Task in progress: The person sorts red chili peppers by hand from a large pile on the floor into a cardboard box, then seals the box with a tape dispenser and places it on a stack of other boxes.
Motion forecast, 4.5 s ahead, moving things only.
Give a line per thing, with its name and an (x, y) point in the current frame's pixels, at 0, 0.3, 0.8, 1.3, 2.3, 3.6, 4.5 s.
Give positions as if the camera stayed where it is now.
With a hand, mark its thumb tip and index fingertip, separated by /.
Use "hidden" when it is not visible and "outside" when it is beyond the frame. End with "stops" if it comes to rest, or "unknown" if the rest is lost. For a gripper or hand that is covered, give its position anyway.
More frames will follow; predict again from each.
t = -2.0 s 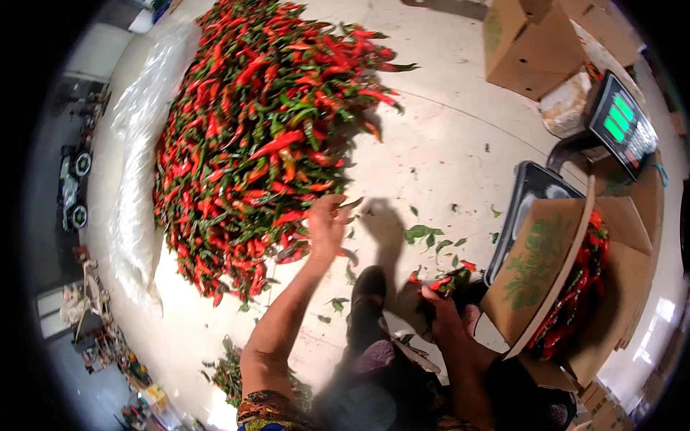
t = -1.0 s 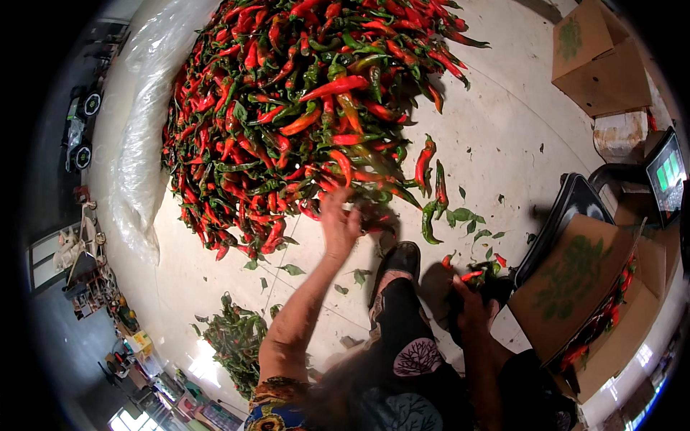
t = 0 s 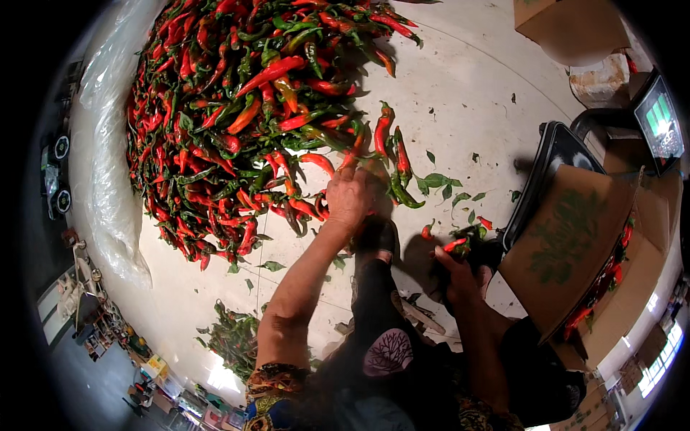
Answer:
bunch of red and green chili peppers: (459, 244) (456, 242) (451, 238) (450, 242) (457, 243) (511, 265) (592, 311)
red chili pepper with green stem: (383, 129) (383, 129) (383, 129) (383, 129) (338, 158) (493, 256) (598, 274)
left hand: (369, 185)/(364, 173) (384, 198)/(386, 175) unknown
right hand: (437, 252)/(440, 248) (430, 251)/(430, 238) (430, 242)/(423, 242) (430, 248)/(429, 238) (437, 250)/(436, 240) (517, 298)/(503, 263) (604, 330)/(611, 310)

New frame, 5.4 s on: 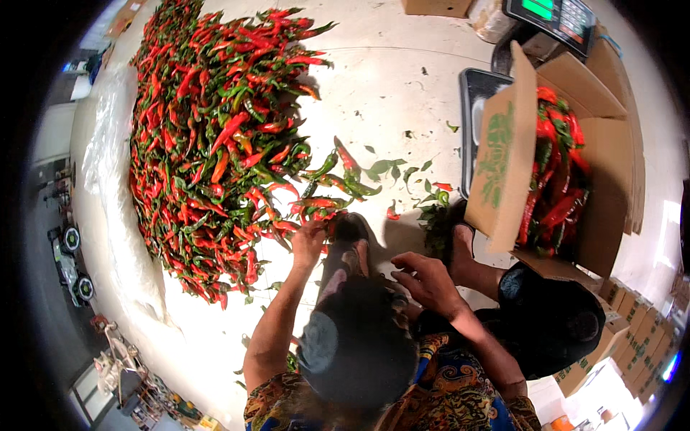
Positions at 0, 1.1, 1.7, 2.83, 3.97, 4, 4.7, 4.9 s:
handful of green chili peppers: (323, 168) (324, 166) (362, 174) (252, 385) hidden hidden hidden hidden
slim red chili pepper with dark tip: (346, 158) (346, 158) (346, 158) (346, 158) (346, 161) (345, 160) (387, 205) (412, 223)
left hand: (321, 231)/(322, 223) (324, 179)/(319, 166) (359, 184)/(366, 179) (265, 378)/(257, 373) (357, 173)/(337, 158) (358, 172)/(336, 158) (378, 219)/(389, 212) (395, 239)/(398, 234)
right hand: (396, 275)/(396, 262) (396, 245)/(394, 245) (394, 245)/(392, 243) (398, 240)/(395, 238) (398, 240)/(395, 238) (398, 240)/(395, 238) (406, 222)/(398, 215) (408, 222)/(401, 221)

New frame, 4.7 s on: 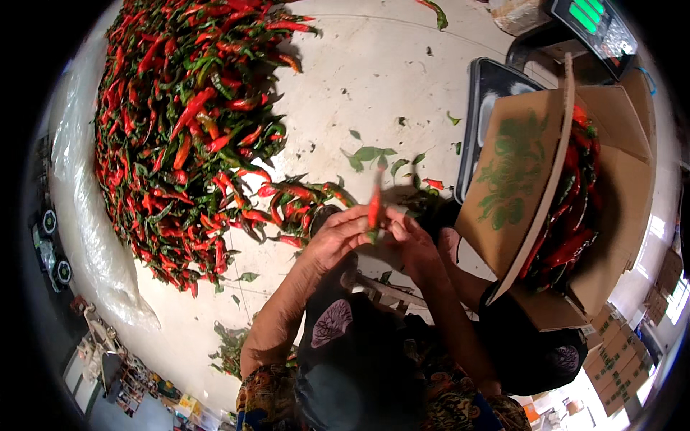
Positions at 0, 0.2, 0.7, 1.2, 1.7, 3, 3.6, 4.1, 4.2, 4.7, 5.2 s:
slim red chili pepper with dark tip: (375, 205) (401, 226) (385, 226) (374, 231) (390, 216) (401, 212) (393, 215) (405, 208) (409, 207) (415, 205) (417, 202)
red-orange chili pepper with curved stem: hidden hidden hidden (317, 190) (329, 172) (421, 224) (408, 225) (413, 223) (416, 222) (426, 218) (426, 217)
green chili pepper with orange tip: (339, 194) (339, 194) (339, 194) (339, 194) hidden (360, 195) (384, 210) (398, 213) (402, 211) (408, 205) (409, 205)
red chili pepper with dark green tip: hidden hidden hidden (275, 184) (275, 184) (275, 184) (275, 184) (274, 182) (273, 176) (379, 230) (380, 229)
left hand: (364, 220)/(377, 211) (380, 241)/(383, 234) (289, 202)/(292, 187) (325, 218)/(328, 199) (340, 191)/(350, 177) (361, 216)/(369, 198) (372, 240)/(378, 205) (272, 191)/(269, 179) (279, 186)/(274, 177) (352, 227)/(354, 215) (271, 216)/(264, 212)
right hand: (395, 226)/(385, 213) (396, 224)/(388, 220) (384, 231)/(364, 223) (369, 246)/(352, 233) (383, 231)/(376, 216) (400, 223)/(387, 205) (374, 235)/(372, 218) (385, 237)/(388, 226) (388, 236)/(389, 224) (396, 229)/(397, 220) (397, 227)/(398, 218)

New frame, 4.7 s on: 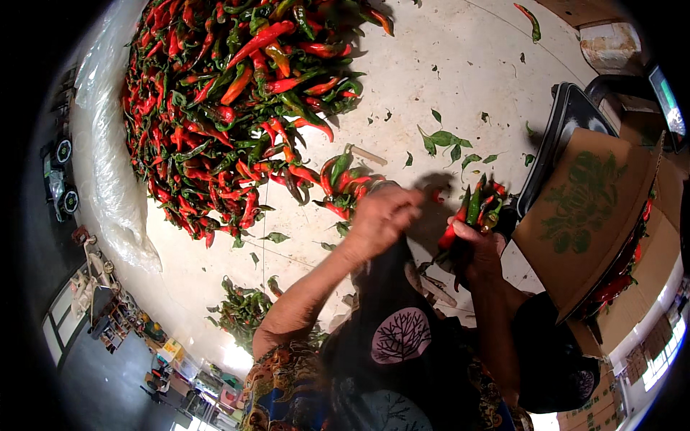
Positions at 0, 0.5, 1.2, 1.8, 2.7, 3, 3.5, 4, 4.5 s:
slim red chili pepper with dark tip: (485, 205) (487, 202) hidden hidden (656, 331) hidden hidden hidden hidden
red-orange chili pepper with curved stem: (489, 220) (490, 218) hidden hidden (641, 348) hidden hidden hidden hidden
green chili pepper with orange tip: (474, 203) (475, 202) (466, 204) (512, 216) (662, 335) hidden hidden hidden hidden
red chili pepper with dark green tip: (455, 224) (456, 224) (465, 216) (517, 256) (641, 387) hidden hidden hidden hidden
handful of red chili peppers with leaves: hidden (309, 173) (337, 162) hidden (622, 217) (640, 209) hidden hidden hidden
left hand: (413, 212)/(418, 199) (315, 180)/(307, 173) (340, 172)/(336, 151) unknown
right hand: (459, 224)/(459, 214) (460, 222)/(460, 212) (445, 224)/(440, 209) (487, 232)/(474, 227) (643, 343)/(644, 313) (653, 287)/(652, 262) (638, 300)/(632, 297) (631, 305)/(630, 296) (627, 306)/(630, 295)

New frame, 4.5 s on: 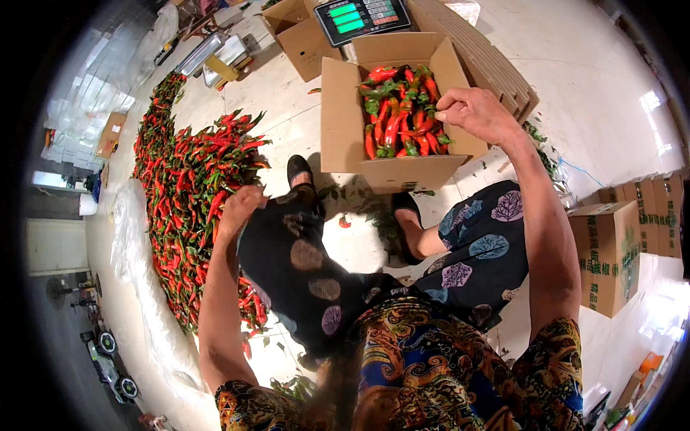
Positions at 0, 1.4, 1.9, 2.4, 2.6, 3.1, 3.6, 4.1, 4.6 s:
open cardboard box with green print: (399, 111) (399, 111) (399, 111) (415, 120) (401, 117) (405, 118) (409, 120) (407, 133) (404, 130)
left hand: (260, 197)/(261, 193) (385, 211)/(402, 176) (404, 180)/(403, 147) (366, 133)/(365, 129) (344, 128)/(345, 125) (351, 126)/(353, 124) (343, 130)/(343, 129) (348, 144)/(352, 145) (352, 140)/(347, 142)
right hand: (441, 117)/(447, 112) (438, 180)/(432, 146) (464, 141)/(467, 123) (484, 119)/(488, 129) (468, 125)/(466, 125) (469, 120)/(470, 122) (470, 122)/(478, 130) (459, 130)/(469, 136) (451, 127)/(470, 141)

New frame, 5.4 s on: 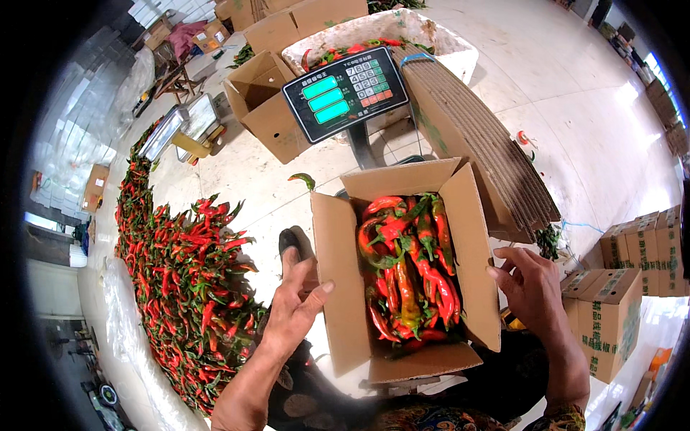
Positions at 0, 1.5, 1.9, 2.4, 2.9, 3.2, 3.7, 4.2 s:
long orange-green chili pepper: (408, 293) (408, 293) (388, 292) (385, 304) (377, 299) (372, 296) (376, 293) (376, 293)
left hand: (329, 285)/(313, 255) (350, 247)/(357, 239) (373, 246)/(370, 228) (377, 323)/(374, 298) (377, 327)/(377, 309) (384, 351)/(380, 343) (389, 357)/(380, 350) (404, 344)/(405, 335)
right hand: (494, 272)/(501, 256) (422, 417)/(419, 404) (419, 412)/(412, 400) (423, 411)/(416, 398) (425, 413)/(416, 397) (426, 414)/(420, 400) (420, 418)/(420, 403) (425, 415)/(423, 399)

